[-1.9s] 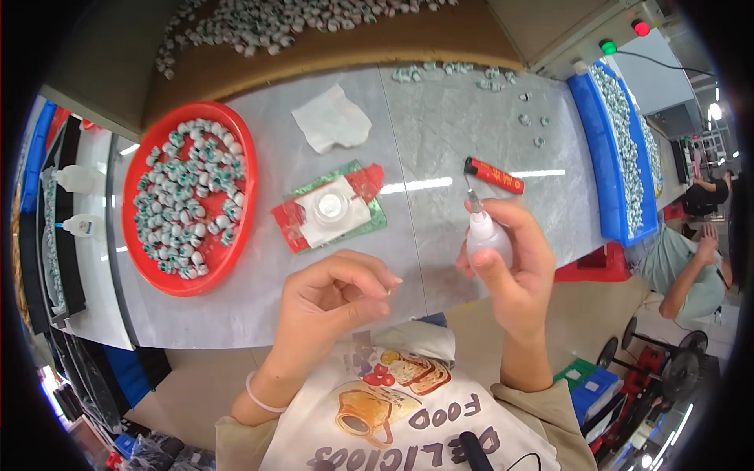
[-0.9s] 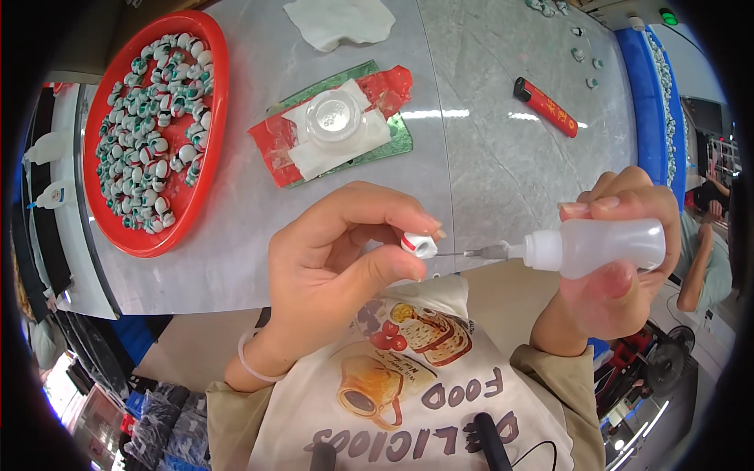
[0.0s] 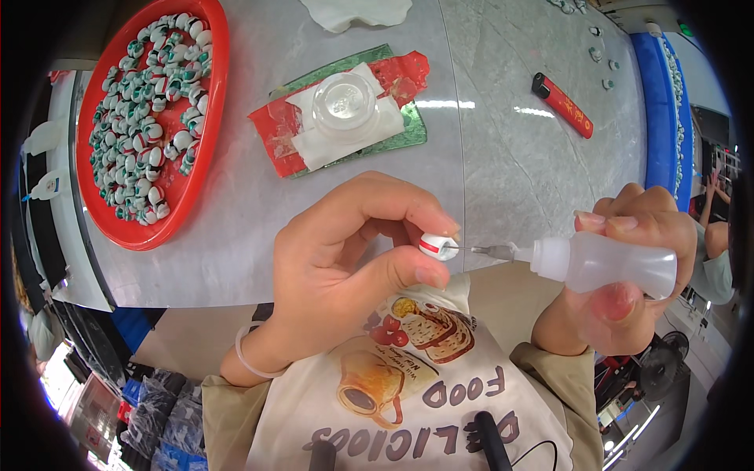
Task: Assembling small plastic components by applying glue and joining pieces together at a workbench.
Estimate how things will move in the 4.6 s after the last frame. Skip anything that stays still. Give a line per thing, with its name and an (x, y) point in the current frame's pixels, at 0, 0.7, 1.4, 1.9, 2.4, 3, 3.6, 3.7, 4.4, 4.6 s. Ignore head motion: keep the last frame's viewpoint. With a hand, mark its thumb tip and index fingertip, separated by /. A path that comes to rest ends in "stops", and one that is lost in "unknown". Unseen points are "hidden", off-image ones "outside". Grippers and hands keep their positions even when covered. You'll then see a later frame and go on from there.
translucent glue bottle with needle tip: (610, 265) (562, 341) (537, 362) (536, 363) (567, 337) (516, 119) stops
white figurine head with red stripe: (438, 246) (438, 248) (435, 247) (434, 245) (425, 241) (413, 246) (422, 253) (424, 253) (437, 250) (435, 256)
small green, white and black figurine body: (595, 55) (595, 55) (595, 55) (595, 55) (595, 55) (595, 55) (631, 107) (638, 119) (479, 259) (466, 261)
left hand: (442, 273)/(436, 220) (455, 281)/(426, 223) (457, 276)/(425, 221) (455, 269)/(418, 218) (448, 267)/(412, 213) (410, 269)/(402, 224) (426, 279)/(416, 231) (427, 279)/(417, 228) (441, 285)/(429, 221) (441, 292)/(426, 232)
right hand: (593, 331)/(611, 230) (484, 412)/(580, 303) (468, 406)/(569, 349) (463, 399)/(568, 352) (499, 399)/(606, 302) (514, 150)/(531, 104) (624, 100)/(624, 77) (633, 136)/(639, 109) (480, 278)/(507, 251) (462, 280)/(498, 260)

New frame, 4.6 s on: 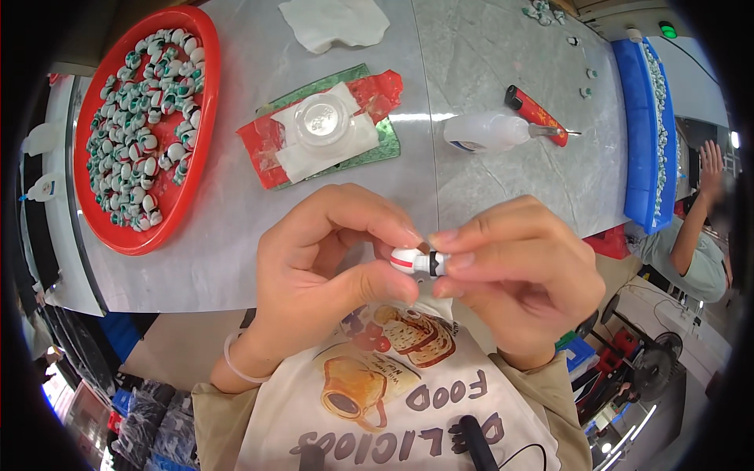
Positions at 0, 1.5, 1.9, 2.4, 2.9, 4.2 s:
translucent glue bottle with needle tip: (487, 132) (487, 132) (487, 132) (487, 132) (487, 132) (595, 254)
white figurine head with red stripe: (406, 260) (425, 276) (144, 157) hidden hidden hidden
small green, white and black figurine body: (436, 264) (427, 300) (163, 157) hidden hidden hidden
white figurine head with red stripe: hidden hidden hidden hidden outside (411, 258)
left hand: (414, 294)/(398, 237) (432, 339)/(439, 262) (159, 162)/(148, 135) outside outside (407, 277)/(409, 240)
right hand: (434, 283)/(465, 262) (433, 336)/(477, 256) (458, 265)/(487, 247) (444, 246)/(473, 238) (449, 249)/(479, 241) (611, 302)/(599, 200)

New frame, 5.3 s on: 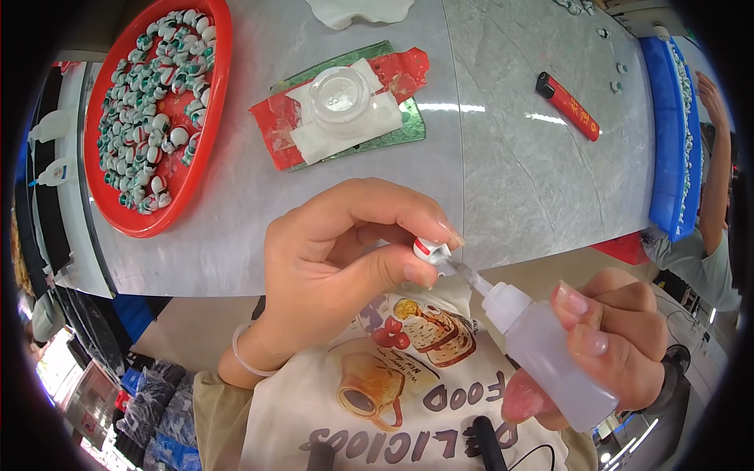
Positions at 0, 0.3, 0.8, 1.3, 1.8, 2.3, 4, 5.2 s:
translucent glue bottle with needle tip: (554, 357) (553, 372) (530, 381) (549, 373) (589, 341) (552, 137) (548, 133) (548, 133)
white figurine head with red stripe: (431, 250) (443, 250) (434, 252) (442, 253) (431, 247) (429, 245) (445, 267) (443, 265)
small green, white and black figurine body: (616, 86) (616, 86) (616, 86) (616, 86) (616, 86) (616, 86) (471, 276) (462, 268)
left hand: (461, 278)/(425, 226) (468, 275)/(430, 224) (463, 270)/(428, 225) (467, 278)/(430, 223) (433, 271)/(435, 225) (448, 261)/(404, 219) (439, 282)/(442, 254) (433, 260)/(431, 259)
right hand: (481, 411)/(589, 334) (478, 419)/(592, 358) (462, 422)/(569, 380) (473, 430)/(584, 367) (541, 401)/(623, 319) (531, 162)/(563, 119) (461, 291)/(500, 290) (456, 277)/(489, 279)

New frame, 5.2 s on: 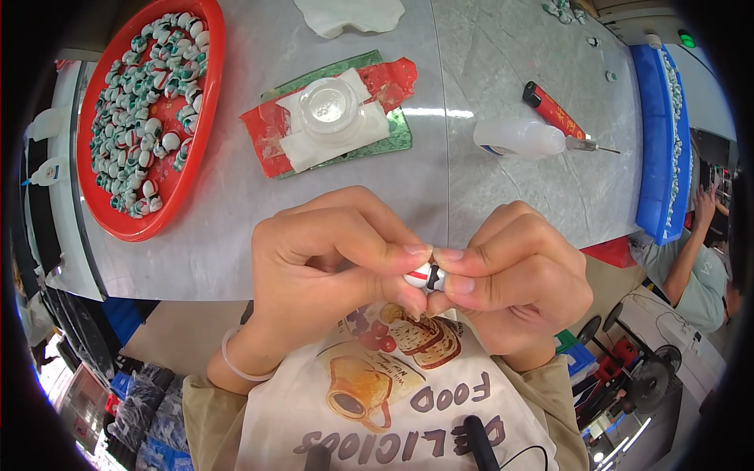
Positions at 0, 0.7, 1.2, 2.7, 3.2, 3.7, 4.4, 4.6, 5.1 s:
white figurine head with red stripe: (418, 276) (320, 256) hidden hidden hidden hidden hidden hidden hidden
small green, white and black figurine body: (437, 278) (362, 260) hidden hidden hidden hidden hidden hidden hidden
left hand: (409, 271)/(406, 271) (344, 278)/(337, 232) (129, 116)/(127, 80) outside (329, 292)/(349, 288) (330, 269)/(352, 262) (332, 268)/(352, 258) (329, 268)/(352, 258) (344, 288)/(366, 285)
right hand: (431, 286)/(464, 287) (434, 295)/(444, 267) (435, 261)/(440, 248) (391, 283)/(384, 270) unknown

